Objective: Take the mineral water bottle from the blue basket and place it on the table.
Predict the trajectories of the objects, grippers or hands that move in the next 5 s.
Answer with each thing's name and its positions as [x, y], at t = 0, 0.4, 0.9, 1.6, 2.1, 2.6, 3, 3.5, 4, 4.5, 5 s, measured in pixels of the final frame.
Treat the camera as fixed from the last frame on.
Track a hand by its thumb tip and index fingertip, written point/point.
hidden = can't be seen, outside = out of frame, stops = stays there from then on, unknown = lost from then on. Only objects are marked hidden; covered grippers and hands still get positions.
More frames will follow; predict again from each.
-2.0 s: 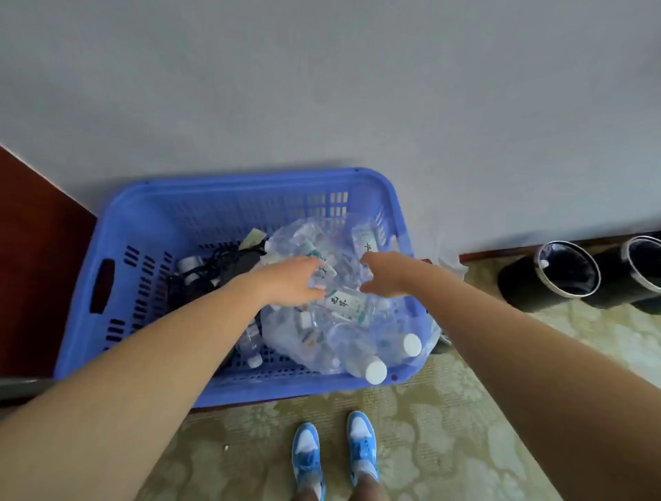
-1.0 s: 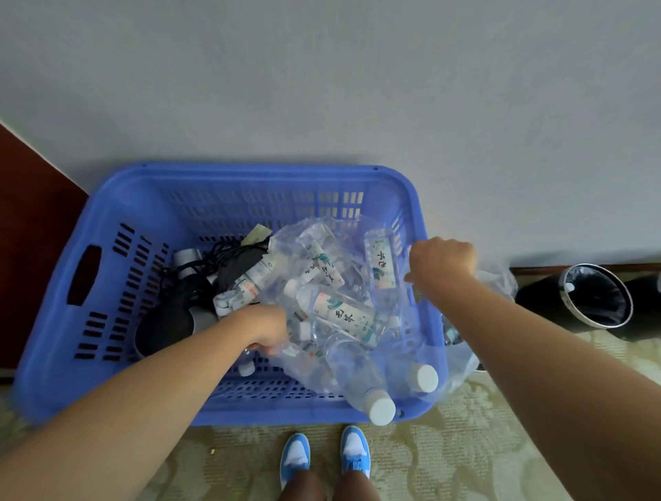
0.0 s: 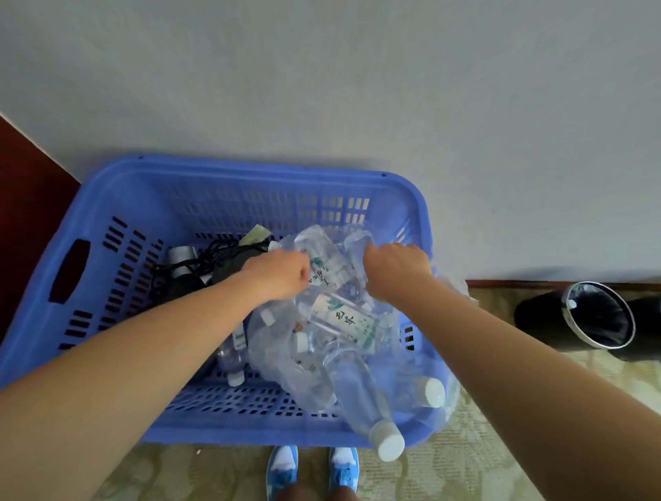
clear water bottle with white cap: [343, 319] [343, 319] [343, 319] [343, 319] [343, 319] [343, 319] [343, 319] [348, 318] [304, 288] outside hidden
clear water bottle with white cap: [360, 258] [360, 258] [360, 258] [360, 258] [360, 283] [357, 282] [361, 282] [385, 258] [349, 255] [111, 91] hidden
torn clear plastic wrap: [325, 336] [318, 327] [310, 329] [307, 338] [304, 338] [296, 336] [322, 322] [322, 343] stops
left hand: [306, 276]/[300, 281] [298, 259]/[292, 244] [294, 233]/[303, 237] [301, 275]/[278, 263] [294, 354]/[271, 389] [275, 373]/[257, 386] [297, 317]/[317, 284] [334, 310]/[323, 291] [255, 243]/[297, 245] outside unknown
right hand: [377, 270]/[374, 253] [370, 249]/[384, 238] [375, 243]/[373, 254] [293, 267]/[298, 259] [317, 257]/[338, 268] [313, 256]/[330, 267] [367, 297]/[337, 255] [367, 281]/[342, 263] [324, 236]/[333, 242] [44, 71]/[72, 96] unknown

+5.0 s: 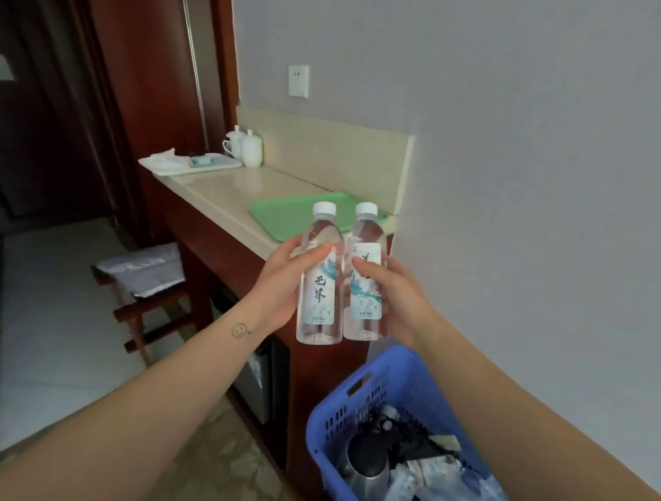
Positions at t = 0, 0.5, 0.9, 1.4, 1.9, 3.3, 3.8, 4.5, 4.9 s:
clear water bottle with white cap: [321, 277] [162, 218] [192, 178] [262, 174] [267, 172] hidden hidden hidden hidden
clear water bottle with white cap: [365, 275] [211, 214] [226, 179] [287, 180] [293, 177] hidden hidden hidden hidden
clear water bottle with white cap: hidden hidden hidden hidden hidden hidden hidden outside [477, 382]
clear water bottle with white cap: hidden hidden hidden hidden hidden hidden hidden outside [524, 386]
torn clear plastic wrap: [454, 483] hidden hidden hidden hidden outside outside outside outside
left hand: [329, 251]/[325, 240] [178, 194]/[189, 187] [210, 163]/[207, 147] [286, 169]/[272, 147] [286, 178]/[282, 152] outside outside outside [501, 367]/[490, 353]
right hand: [351, 266]/[353, 261] [197, 198]/[220, 198] [222, 174]/[245, 166] [278, 177]/[308, 169] [295, 188]/[322, 173] outside outside outside [516, 386]/[529, 360]

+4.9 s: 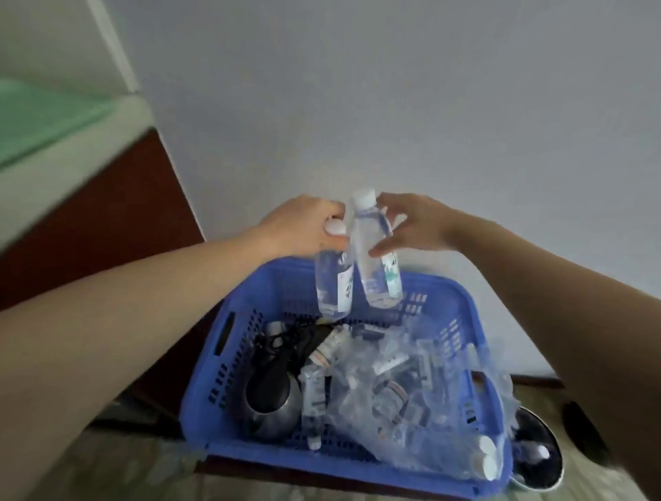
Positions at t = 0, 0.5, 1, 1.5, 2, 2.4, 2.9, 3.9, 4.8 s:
clear water bottle with white cap: [334, 272] outside outside outside hidden hidden hidden hidden hidden
clear water bottle with white cap: [376, 251] outside outside outside hidden hidden hidden hidden hidden
clear water bottle with white cap: [444, 458] [444, 458] [444, 458] [444, 458] [444, 458] [444, 458] [452, 463] [358, 313] hidden
clear water bottle with white cap: [454, 440] [454, 440] [454, 440] [454, 440] [454, 440] [454, 440] [439, 409] [398, 326] hidden
left hand: [349, 243]/[334, 233] outside outside outside [325, 207]/[338, 175] [402, 388]/[405, 382] [424, 469]/[445, 436] [366, 338]/[366, 287] unknown
right hand: [370, 257]/[371, 221] outside outside outside [378, 198]/[397, 182] [445, 375]/[447, 367] [464, 432]/[457, 418] [395, 321]/[381, 306] unknown

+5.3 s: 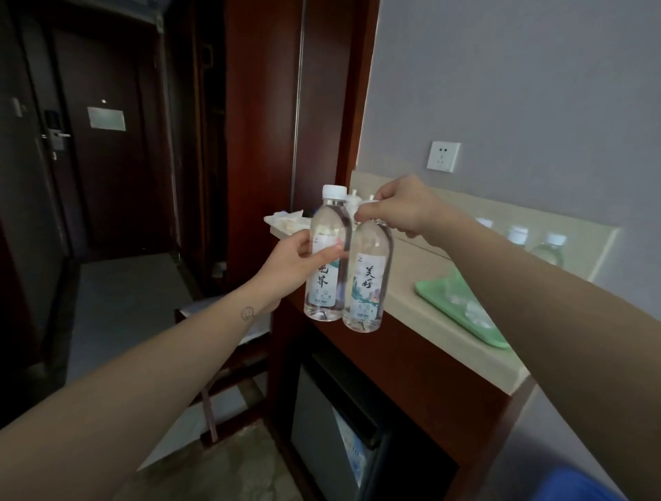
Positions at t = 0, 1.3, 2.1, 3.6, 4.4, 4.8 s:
clear water bottle with white cap: [327, 256] [317, 199] [358, 199] [384, 207] stops
clear water bottle with white cap: [367, 269] [330, 206] [370, 203] [400, 214] stops
left hand: [342, 247]/[337, 238] [332, 204]/[332, 197] [371, 205]/[371, 195] [399, 216]/[405, 206] [409, 190]/[407, 170] [455, 205]/[469, 181]
right hand: [358, 217]/[374, 217] [341, 181]/[352, 190] [377, 183]/[388, 189] [410, 196]/[420, 202] [422, 190]/[433, 195] [489, 181]/[492, 186]

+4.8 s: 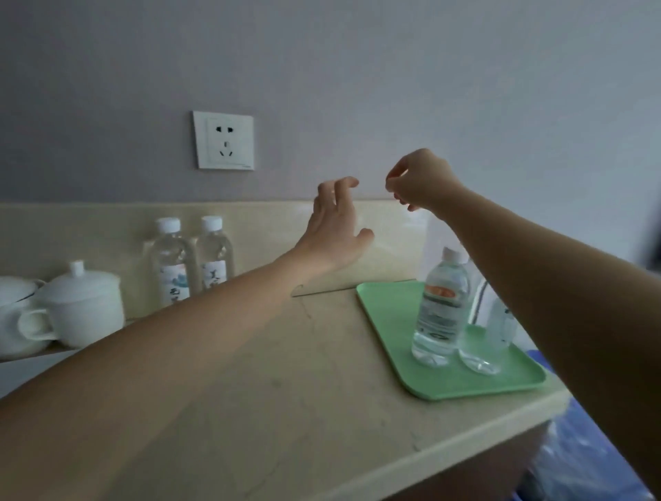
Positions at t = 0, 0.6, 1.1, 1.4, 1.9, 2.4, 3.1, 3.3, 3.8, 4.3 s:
clear water bottle with white cap: [442, 310] [444, 311] [440, 309] [439, 309] [436, 309] [432, 307] [306, 261] [263, 261] [248, 266] [251, 269]
clear water bottle with white cap: [494, 331] [502, 316] [511, 317] [511, 313] [500, 314] [496, 313] [348, 262] [305, 258] [280, 261] [281, 263]
left hand: [366, 230]/[355, 186] [493, 256]/[447, 236] [468, 261]/[457, 256] [477, 262]/[438, 253] [459, 259]/[456, 252] [463, 261]/[434, 254] [321, 215]/[314, 203] [282, 217]/[271, 204] [262, 225]/[248, 213] [265, 230]/[253, 217]
right hand: [398, 183]/[390, 188] [498, 249]/[527, 266] [513, 265]/[498, 262] [494, 271]/[521, 264] [495, 274]/[490, 266] [491, 266]/[512, 267] [341, 217]/[347, 221] [296, 217]/[302, 215] [267, 223]/[276, 213] [273, 228]/[279, 217]

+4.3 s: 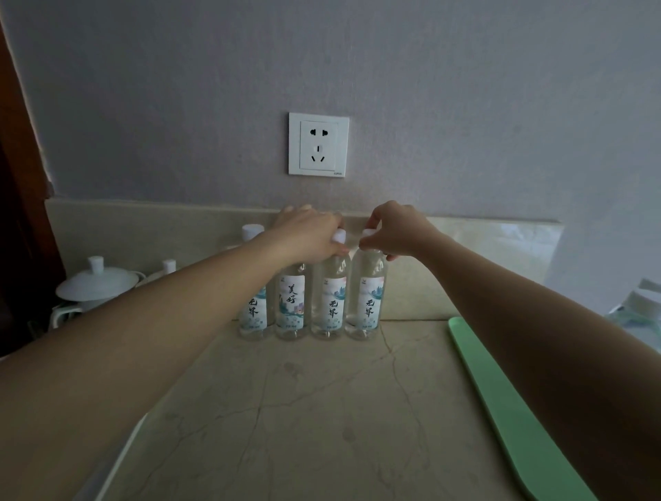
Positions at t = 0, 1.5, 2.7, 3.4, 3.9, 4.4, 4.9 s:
clear water bottle with white cap: [630, 383] [630, 383] [630, 383] [630, 383] [630, 383] [630, 383] [620, 373]
clear water bottle with white cap: [367, 287] [365, 293] [365, 293] [363, 287] [364, 290] [405, 293] [405, 293]
clear water bottle with white cap: [291, 289] [291, 285] [292, 286] [290, 286] [289, 287] [299, 272] [299, 272]
left hand: [352, 246]/[339, 229] [257, 256]/[258, 224] [261, 256]/[259, 227] [294, 243]/[294, 228] [311, 243]/[301, 215] [506, 255]/[504, 207] outside
right hand: [360, 243]/[368, 231] [281, 240]/[284, 223] [324, 255]/[322, 228] [368, 256]/[365, 235] [364, 255]/[367, 230] [534, 211]/[515, 204] [657, 286]/outside

